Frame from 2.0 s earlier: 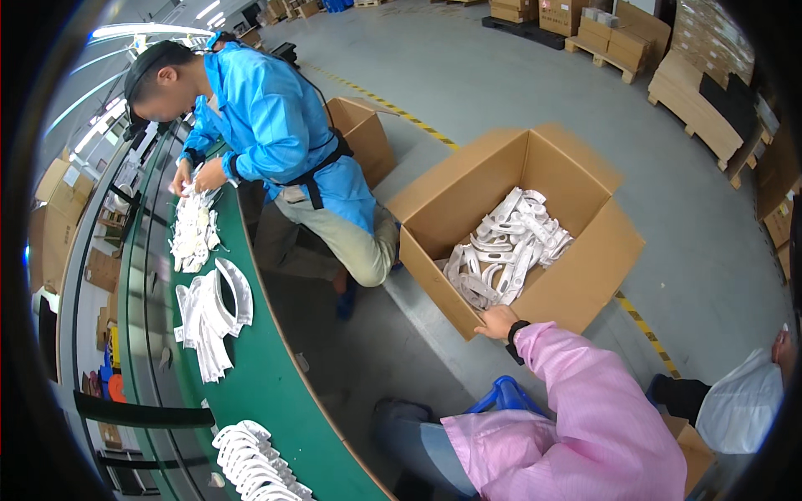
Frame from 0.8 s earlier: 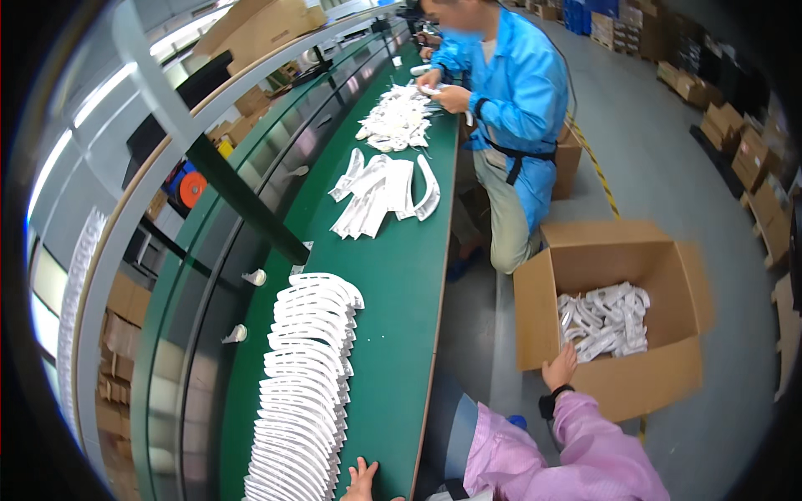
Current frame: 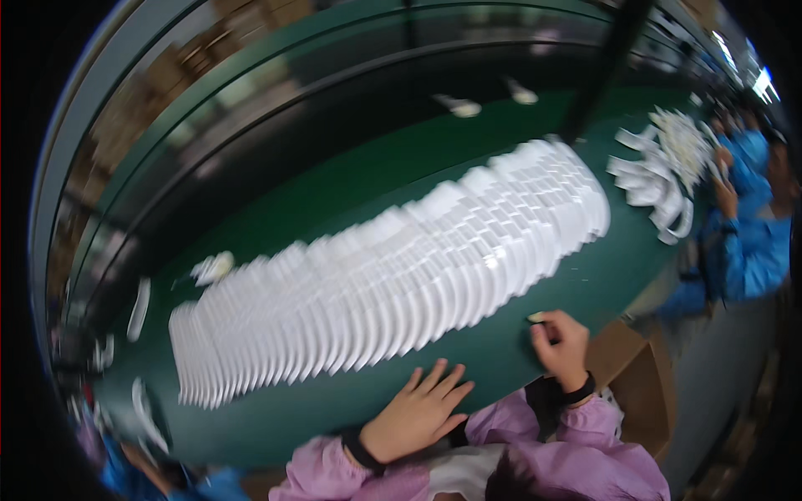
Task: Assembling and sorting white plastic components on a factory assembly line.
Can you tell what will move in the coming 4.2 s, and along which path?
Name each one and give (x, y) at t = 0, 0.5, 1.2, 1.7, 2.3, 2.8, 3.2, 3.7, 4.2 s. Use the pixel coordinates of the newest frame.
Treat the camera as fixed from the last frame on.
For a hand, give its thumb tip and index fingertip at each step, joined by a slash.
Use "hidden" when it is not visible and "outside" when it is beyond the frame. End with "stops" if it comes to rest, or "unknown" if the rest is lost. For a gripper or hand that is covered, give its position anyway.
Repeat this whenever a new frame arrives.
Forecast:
small stack of curved white shells: (183, 354) (183, 354) (183, 354) (183, 354) (183, 354) (183, 354) (176, 338) (191, 332) (170, 342)
left hand: (462, 414)/(468, 382) outside (175, 476)/(175, 455) (219, 410)/(207, 404) (168, 356)/(168, 350) (202, 360)/(172, 349) (197, 352)/(167, 337) (217, 350)/(178, 338) (190, 353)/(166, 351)
right hand: (537, 328)/(538, 319) (579, 289)/(580, 284) (581, 292)/(587, 284) (566, 293)/(570, 284) (562, 297)/(566, 290) (562, 297)/(566, 289) (555, 299)/(556, 293) (535, 302)/(537, 296) (532, 300)/(532, 291)

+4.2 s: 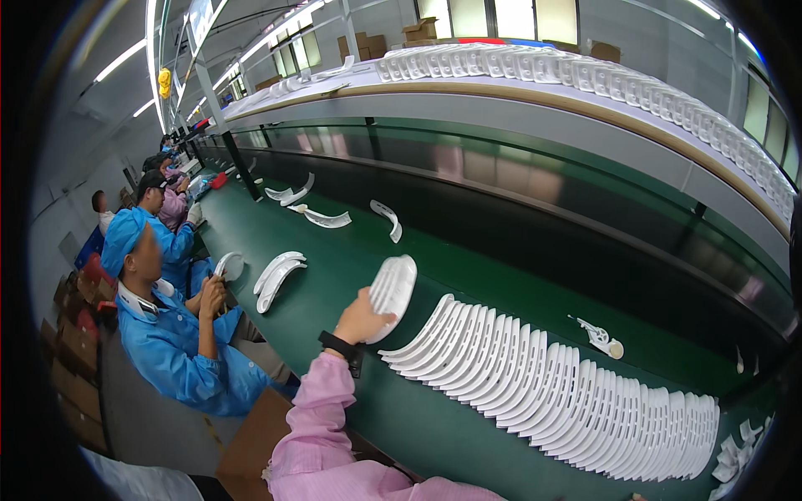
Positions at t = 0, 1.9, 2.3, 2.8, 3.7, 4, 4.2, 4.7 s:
small stack of curved white shells: (390, 294) (348, 70) (334, 77) hidden hidden hidden hidden hidden
small glossy plastic cover: hidden hidden (370, 281) (370, 281) (449, 247) (452, 252) (455, 259) (468, 284)
left hand: (393, 319)/(367, 290) (379, 43)/(359, 62) (348, 52)/(343, 62) (343, 186)/(341, 186) (443, 253)/(446, 245) (447, 257)/(450, 246) (443, 250)/(445, 238) (470, 273)/(477, 266)

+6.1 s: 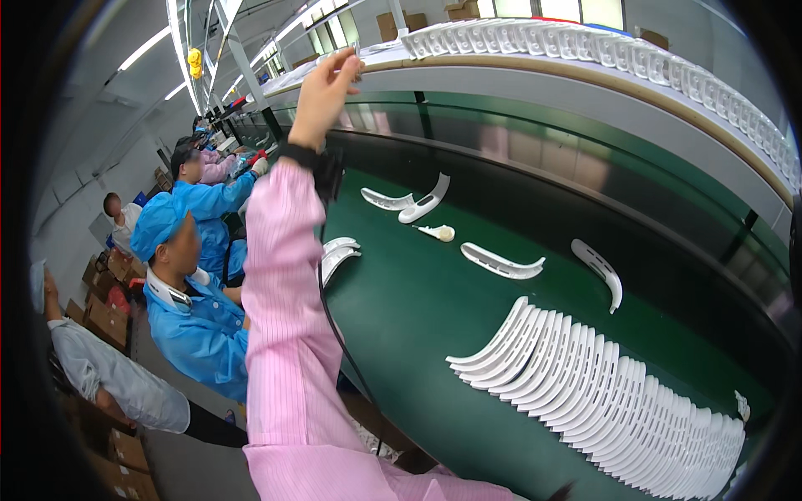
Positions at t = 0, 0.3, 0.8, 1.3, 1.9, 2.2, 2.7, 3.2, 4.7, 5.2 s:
small glossy plastic cover: (356, 58) (366, 41) hidden hidden hidden hidden hidden hidden hidden hidden
curved white slotted shell: (603, 272) (603, 272) (603, 272) (639, 289) (706, 376) (657, 460) (620, 469) (602, 480) hidden hidden
curved white slotted shell: (504, 264) (504, 264) (504, 264) (536, 243) (611, 383) (620, 462) (637, 491) outside hidden hidden
left hand: (358, 61)/(359, 53) (383, 47)/(362, 38) (494, 237)/(505, 216) (489, 229)/(491, 225) (521, 340)/(547, 318) (569, 391)/(592, 391) (559, 413)/(605, 428) (631, 487)/(637, 456) (551, 354)/(555, 336) (456, 299)/(455, 287)
right hand: outside outside (699, 492)/(707, 483) (633, 312)/(645, 294) (698, 400)/(719, 362) outside/(674, 472) outside/(636, 487) outside/(647, 486) unknown

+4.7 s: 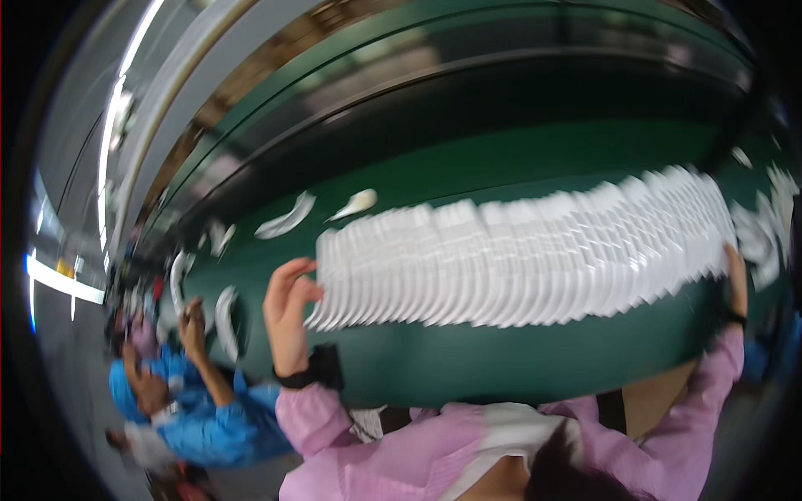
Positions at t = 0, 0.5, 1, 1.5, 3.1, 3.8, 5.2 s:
curved white slotted shell: (719, 219) (714, 201) hidden hidden hidden hidden hidden
curved white slotted shell: (714, 222) (710, 203) hidden hidden hidden hidden hidden
curved white slotted shell: (287, 219) (287, 219) (303, 218) (218, 230) (279, 306) (282, 300) (282, 300)
left hand: (302, 285)/(303, 265) (263, 289)/(261, 280) (288, 237)/(278, 219) (222, 222)/(213, 220) (281, 329)/(275, 313) outside (243, 255)/(235, 245)
right hand: (725, 244)/(719, 240) (740, 242)/(733, 236) (719, 293)/(723, 283) (716, 287)/(720, 280) unknown

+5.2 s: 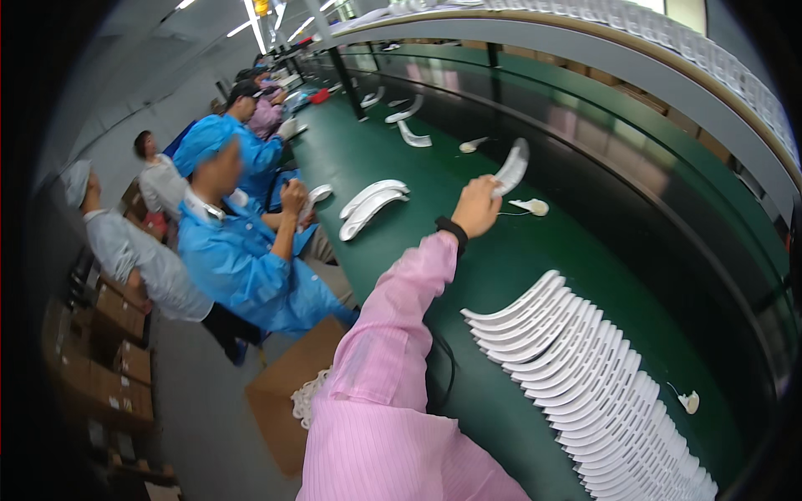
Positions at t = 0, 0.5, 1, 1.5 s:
curved white slotted shell: (513, 169) (502, 293) (500, 299) (506, 303)
left hand: (495, 202)/(499, 186) (478, 309)/(489, 299) (486, 321)/(490, 300) (493, 330)/(499, 300)

